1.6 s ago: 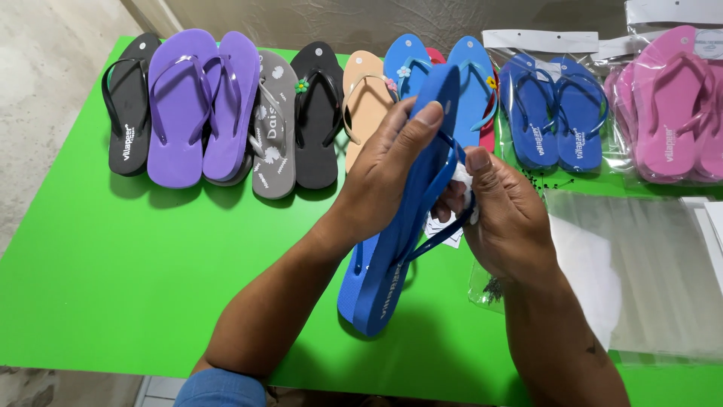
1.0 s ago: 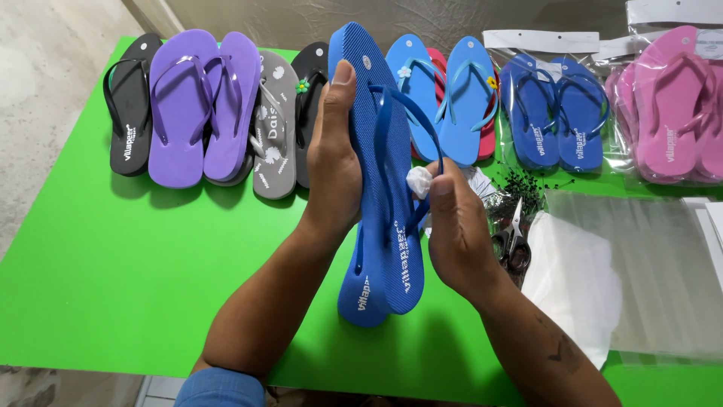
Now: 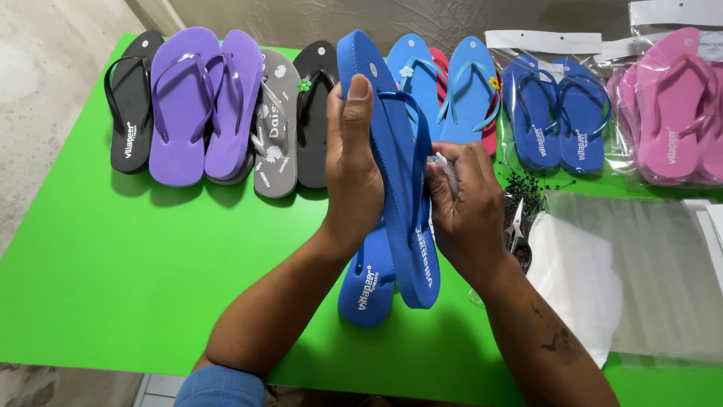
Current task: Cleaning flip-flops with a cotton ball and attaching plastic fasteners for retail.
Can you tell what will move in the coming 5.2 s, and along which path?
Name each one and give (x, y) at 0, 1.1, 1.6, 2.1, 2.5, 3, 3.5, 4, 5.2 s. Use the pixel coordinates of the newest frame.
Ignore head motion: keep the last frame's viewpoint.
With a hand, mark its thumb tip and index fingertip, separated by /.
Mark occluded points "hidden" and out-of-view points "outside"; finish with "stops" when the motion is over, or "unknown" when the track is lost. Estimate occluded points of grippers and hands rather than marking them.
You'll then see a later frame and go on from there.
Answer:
blue flip-flop: (395, 170) (406, 188) (376, 164) (376, 153) (395, 171) (412, 209) (407, 178) (419, 182) (376, 143)
white cotton wad: (445, 172) (471, 182) (420, 199) (430, 180) (451, 168) (479, 154) (495, 155) (472, 177) (423, 200)
left hand: (357, 91)/(339, 87) (395, 88)/(414, 83) (334, 72)/(353, 73) (334, 84)/(317, 73) (368, 79)/(382, 65) (447, 120)/(438, 109) (418, 107)/(409, 81) (452, 129)/(419, 81) (379, 87)/(339, 55)
right hand: (431, 166)/(431, 151) (487, 134)/(456, 178) (443, 173)/(408, 201) (411, 181)/(415, 190) (436, 169)/(442, 198) (466, 149)/(470, 155) (519, 151)/(494, 145) (480, 146)/(457, 151) (399, 190)/(418, 185)

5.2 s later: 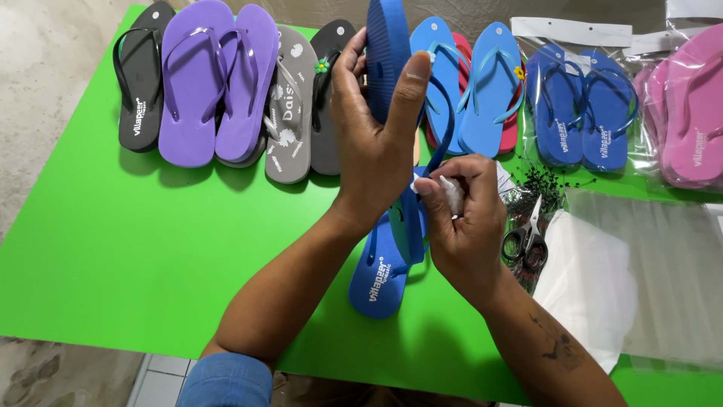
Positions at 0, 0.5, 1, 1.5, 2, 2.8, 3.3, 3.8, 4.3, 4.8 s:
blue flip-flop: (404, 130) (434, 163) (458, 187) (419, 168) (400, 150) (432, 143) (395, 131) (432, 152) (453, 190) (434, 175)
white cotton wad: (447, 193) (495, 164) (484, 167) (472, 171) (471, 173) (469, 176) (439, 172) (481, 169) (541, 136) (483, 152)
left hand: (415, 68)/(369, 33) (470, 104)/(433, 74) (506, 140)/(485, 104) (431, 70)/(452, 75) (362, 39)/(409, 64) (469, 104)/(416, 53) (397, 54)/(366, 31) (465, 99)/(428, 55) (505, 145)/(504, 101) (463, 81)/(478, 110)
right hand: (423, 181)/(443, 177) (482, 148)/(494, 149) (526, 123)/(505, 138) (488, 143)/(459, 178) (472, 160)/(452, 178) (486, 154)/(460, 179) (455, 171)/(441, 182) (480, 161)/(489, 158) (522, 130)/(515, 134) (490, 138)/(461, 163)

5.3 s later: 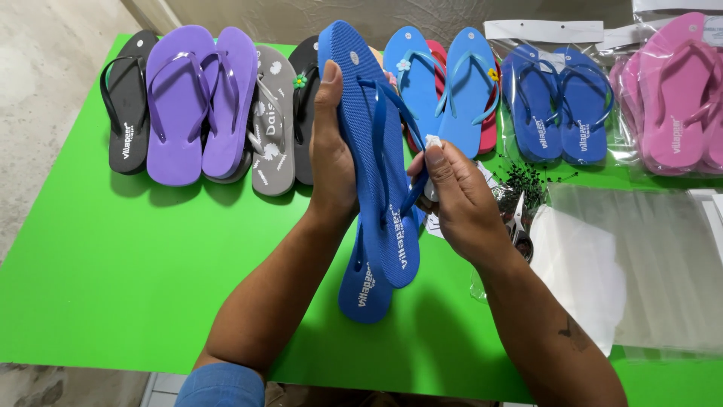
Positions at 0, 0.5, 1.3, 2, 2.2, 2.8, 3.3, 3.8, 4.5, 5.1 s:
blue flip-flop: (376, 156) (405, 161) (399, 169) (409, 180) (399, 169) (386, 149) (352, 129) (358, 133) (385, 129) (427, 173)
white cotton wad: (433, 153) (447, 164) (455, 146) (458, 143) (444, 153) (403, 182) (382, 218) (434, 182) hidden hidden
left hand: (333, 69)/(382, 82) (408, 102)/(403, 75) (375, 82)/(407, 75) (391, 96)/(440, 102) (368, 86)/(408, 83) (337, 95)/(357, 73) (277, 73)/(306, 55) (278, 72)/(305, 67) (338, 58)/(364, 55) (420, 116)/(430, 96)
right hand: (430, 149)/(410, 174) (464, 143)/(430, 163) (469, 144)/(464, 138) (454, 143)/(457, 136) (436, 161)/(448, 153) (396, 185)/(399, 176) (379, 235)/(379, 218) (441, 168)/(431, 158) (400, 202)/(421, 211) (471, 130)/(474, 159)

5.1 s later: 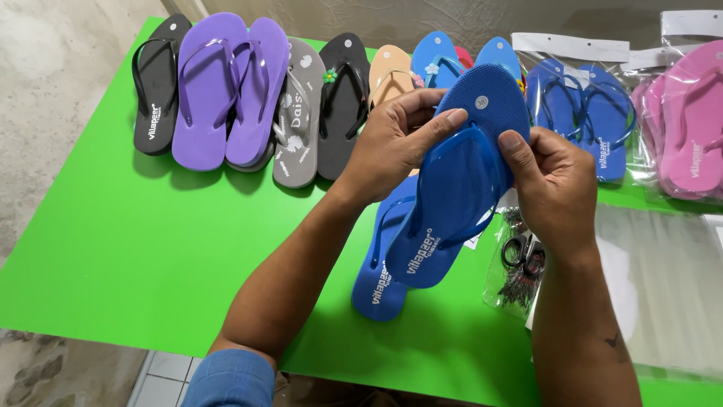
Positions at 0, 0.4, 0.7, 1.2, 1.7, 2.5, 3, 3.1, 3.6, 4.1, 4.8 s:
blue flip-flop: (458, 175) (457, 186) (457, 185) (457, 180) (462, 192) (442, 202) (431, 201) (425, 191) (440, 146) (428, 143) (464, 153)
white cotton wad: hidden hidden hidden (539, 165) (494, 161) hidden hidden hidden (489, 196) (495, 194) (502, 190)
left hand: (460, 117)/(468, 100) (462, 122)/(465, 95) (474, 120)/(470, 92) (472, 120)/(464, 87) (483, 143)/(480, 113) (468, 118)/(464, 128) (459, 111)/(456, 116) (444, 97)/(442, 104) (415, 71)/(470, 96) (416, 77)/(457, 87) (478, 129)/(458, 73)
right hand: (506, 136)/(505, 165) (525, 127)/(531, 185) (512, 127)/(506, 180) (571, 108)/(569, 123) (502, 136)/(507, 174) (476, 151)/(463, 185) (477, 152)/(466, 194) (472, 154)/(461, 198) (496, 150)/(480, 185) (473, 150)/(466, 172) (508, 141)/(488, 170)

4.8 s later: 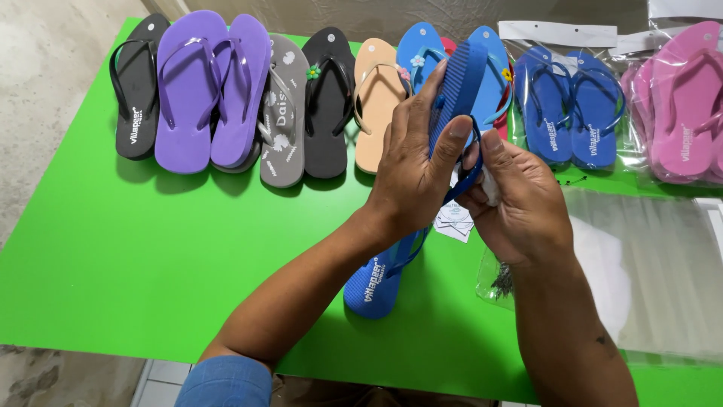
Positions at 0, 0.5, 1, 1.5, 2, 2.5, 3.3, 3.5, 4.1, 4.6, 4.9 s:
blue flip-flop: (447, 147) (409, 141) (396, 126) (404, 130) (436, 160) (425, 150) (449, 158) (493, 151) (519, 163) (431, 245) (413, 257)
blue flip-flop: (382, 254) (382, 254) (382, 254) (382, 254) (382, 254) (382, 254) (382, 254) (382, 254) (357, 252) (358, 259) (357, 259)
white cotton wad: (488, 183) (449, 168) (443, 182) (455, 180) (510, 146) (459, 175) (517, 171) (561, 164) (568, 192) (476, 241) (478, 234)
left hand: (459, 123)/(439, 65) (406, 88)/(386, 60) (400, 79)/(364, 45) (409, 87)/(373, 49) (462, 111)/(449, 76) (414, 76)/(436, 131) (439, 101)/(458, 112) (425, 144)/(456, 125) (336, 218)/(352, 197) (339, 238)/(354, 193) (349, 233)/(355, 196)
right hand: (492, 133)/(474, 163) (466, 156)/(424, 174) (418, 169)/(421, 161) (425, 162)/(432, 164) (484, 128)/(498, 130) (478, 136)/(453, 174) (467, 154)/(499, 152) (518, 133)/(544, 170) (574, 136)/(577, 177) (446, 217)/(460, 246) (429, 226)/(427, 232)

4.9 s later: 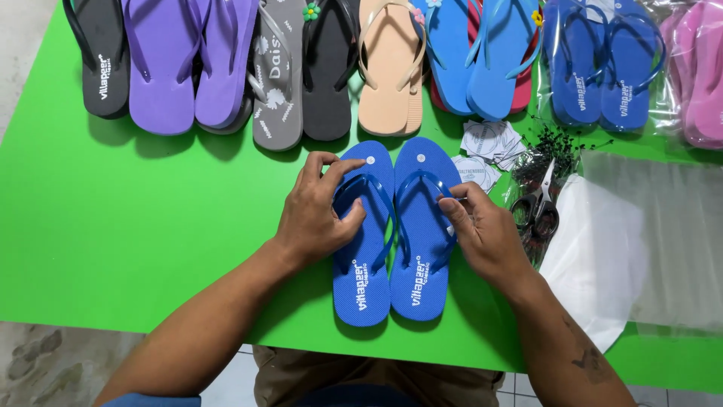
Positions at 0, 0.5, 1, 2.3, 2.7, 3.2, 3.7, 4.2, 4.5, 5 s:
white cotton wad: (496, 206) (501, 195) (505, 183) (505, 183) (505, 183) (505, 183) (505, 183) (505, 183) (505, 183) hidden
black plastic tag fastener: hidden hidden hidden hidden hidden (554, 122) (586, 107) (592, 105) (604, 94) (442, 180)
left hand: (354, 203)/(361, 162) (356, 190)/(355, 164) (354, 183)/(352, 159) (386, 217)/(391, 184) (381, 213)/(384, 181) (377, 207)/(380, 178) (378, 209)/(378, 178) (378, 208)/(378, 182) (377, 205)/(379, 180) (385, 210)/(377, 169)
right hand: (443, 196)/(439, 202) (459, 199)/(474, 180) (448, 193)/(452, 203) (667, 58)/(671, 71) (555, 124)/(566, 126) (560, 117)/(563, 123) (594, 99)/(594, 105) (600, 99)/(600, 104) (614, 89)/(620, 94) (453, 185)/(455, 184)

